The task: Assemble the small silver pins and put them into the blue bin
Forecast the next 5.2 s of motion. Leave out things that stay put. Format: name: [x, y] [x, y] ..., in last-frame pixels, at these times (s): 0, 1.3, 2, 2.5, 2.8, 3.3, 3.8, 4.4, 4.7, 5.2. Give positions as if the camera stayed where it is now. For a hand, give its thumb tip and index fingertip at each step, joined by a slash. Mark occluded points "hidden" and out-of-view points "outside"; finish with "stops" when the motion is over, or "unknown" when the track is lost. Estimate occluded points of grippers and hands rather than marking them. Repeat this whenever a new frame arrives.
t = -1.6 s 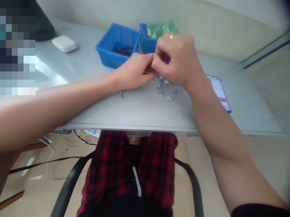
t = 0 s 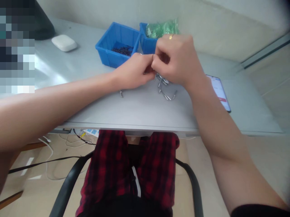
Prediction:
small silver pin: hidden hidden [151, 46] [153, 35] [157, 24] [174, 23] hidden hidden hidden hidden
left hand: [152, 75]/[151, 74] [180, 33]/[153, 45] [156, 24]/[146, 29] outside/[141, 30] [158, 9]/[139, 30] [160, 44]/[154, 44] [158, 61]/[159, 58] [156, 77]/[162, 80] [154, 86]/[156, 88] [157, 91]/[157, 87]
right hand: [153, 65]/[164, 60] [149, 21]/[161, 57] [149, 44]/[158, 48] [149, 42]/[153, 53] [160, 27]/[158, 43] [181, 19]/[181, 32] [188, 44]/[190, 44] [177, 57]/[177, 56] [170, 49]/[170, 50] [158, 58]/[155, 63]

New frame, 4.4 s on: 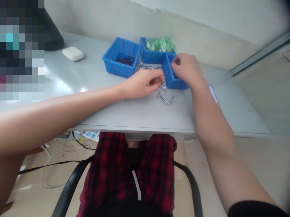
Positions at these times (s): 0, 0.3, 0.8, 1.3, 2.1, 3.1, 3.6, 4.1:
left hand: [156, 84]/[161, 87] [154, 91]/[155, 93] [157, 96]/[156, 93] [156, 100]/[156, 99] [152, 88]/[157, 90] [152, 88]/[156, 90] [152, 89]/[155, 91] [152, 90]/[156, 93]
right hand: [174, 66]/[174, 66] [168, 60]/[168, 61] [157, 67]/[154, 71] [157, 71]/[153, 74] [154, 72]/[151, 76] [154, 73]/[152, 77] [154, 75]/[151, 78] [150, 78]/[152, 81]

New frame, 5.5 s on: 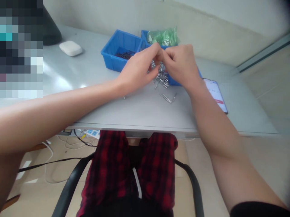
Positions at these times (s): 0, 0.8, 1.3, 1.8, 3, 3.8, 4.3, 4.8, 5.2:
small silver pin: hidden [166, 43] [160, 39] [162, 31] [171, 52] hidden hidden hidden hidden
left hand: [154, 68]/[159, 66] [158, 67]/[157, 70] [163, 50]/[157, 55] [158, 44]/[164, 46] [167, 44]/[160, 54] [155, 78]/[158, 81] [151, 83]/[152, 85] stops
right hand: [156, 51]/[172, 64] [160, 43]/[172, 56] [165, 47]/[162, 44] [160, 51]/[156, 51] [159, 55]/[168, 58] [194, 45]/[194, 46] [190, 66]/[196, 64] [194, 58]/[196, 58] [178, 66]/[175, 68]

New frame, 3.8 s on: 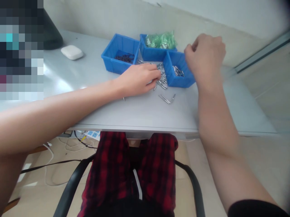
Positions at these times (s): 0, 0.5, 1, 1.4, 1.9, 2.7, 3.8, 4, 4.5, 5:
left hand: [153, 79]/[157, 82] [150, 84]/[151, 86] [150, 85]/[150, 87] [150, 85]/[150, 87] [150, 85]/[152, 83] [146, 79]/[150, 82] [153, 63]/[153, 58] [156, 62]/[153, 59] [155, 63]/[154, 64] [157, 65]/[153, 66]
right hand: [191, 47]/[192, 48] [188, 67]/[194, 65] [192, 59]/[194, 59] [177, 67]/[173, 69] [159, 64]/[152, 64] [154, 75]/[156, 78] [155, 62]/[151, 68] [156, 58]/[152, 68] [155, 61]/[152, 69] [154, 65]/[150, 70]

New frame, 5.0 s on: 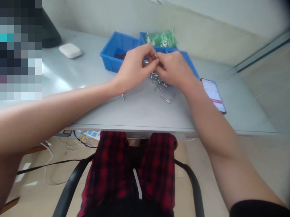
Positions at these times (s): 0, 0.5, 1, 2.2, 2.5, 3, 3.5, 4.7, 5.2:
small silver pin: [156, 57] [157, 56] hidden [156, 63] [155, 65] [155, 66] hidden hidden [154, 79]
left hand: [158, 64]/[153, 65] [157, 64]/[153, 65] [159, 65]/[153, 67] [154, 69]/[153, 72] [153, 70]/[153, 72] [152, 72]/[153, 73] [151, 76]/[153, 78] [153, 79]/[153, 82] [152, 81]/[155, 82]
right hand: [154, 65]/[150, 69] [150, 68]/[149, 73] [149, 70]/[147, 74] [155, 71]/[148, 73] [156, 71]/[150, 72] [155, 72]/[148, 74] [156, 78]/[149, 79] [155, 79]/[150, 82] [154, 80]/[149, 83]

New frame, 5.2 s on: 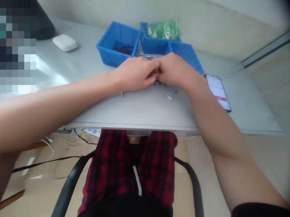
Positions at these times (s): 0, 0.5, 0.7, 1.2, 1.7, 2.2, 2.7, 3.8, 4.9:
left hand: [153, 77]/[156, 78] [153, 76]/[156, 78] [153, 75]/[156, 77] [153, 77]/[157, 76] [152, 77]/[156, 76] [151, 80]/[155, 75] [149, 82]/[154, 77] [151, 80]/[155, 76] [151, 80]/[155, 77]

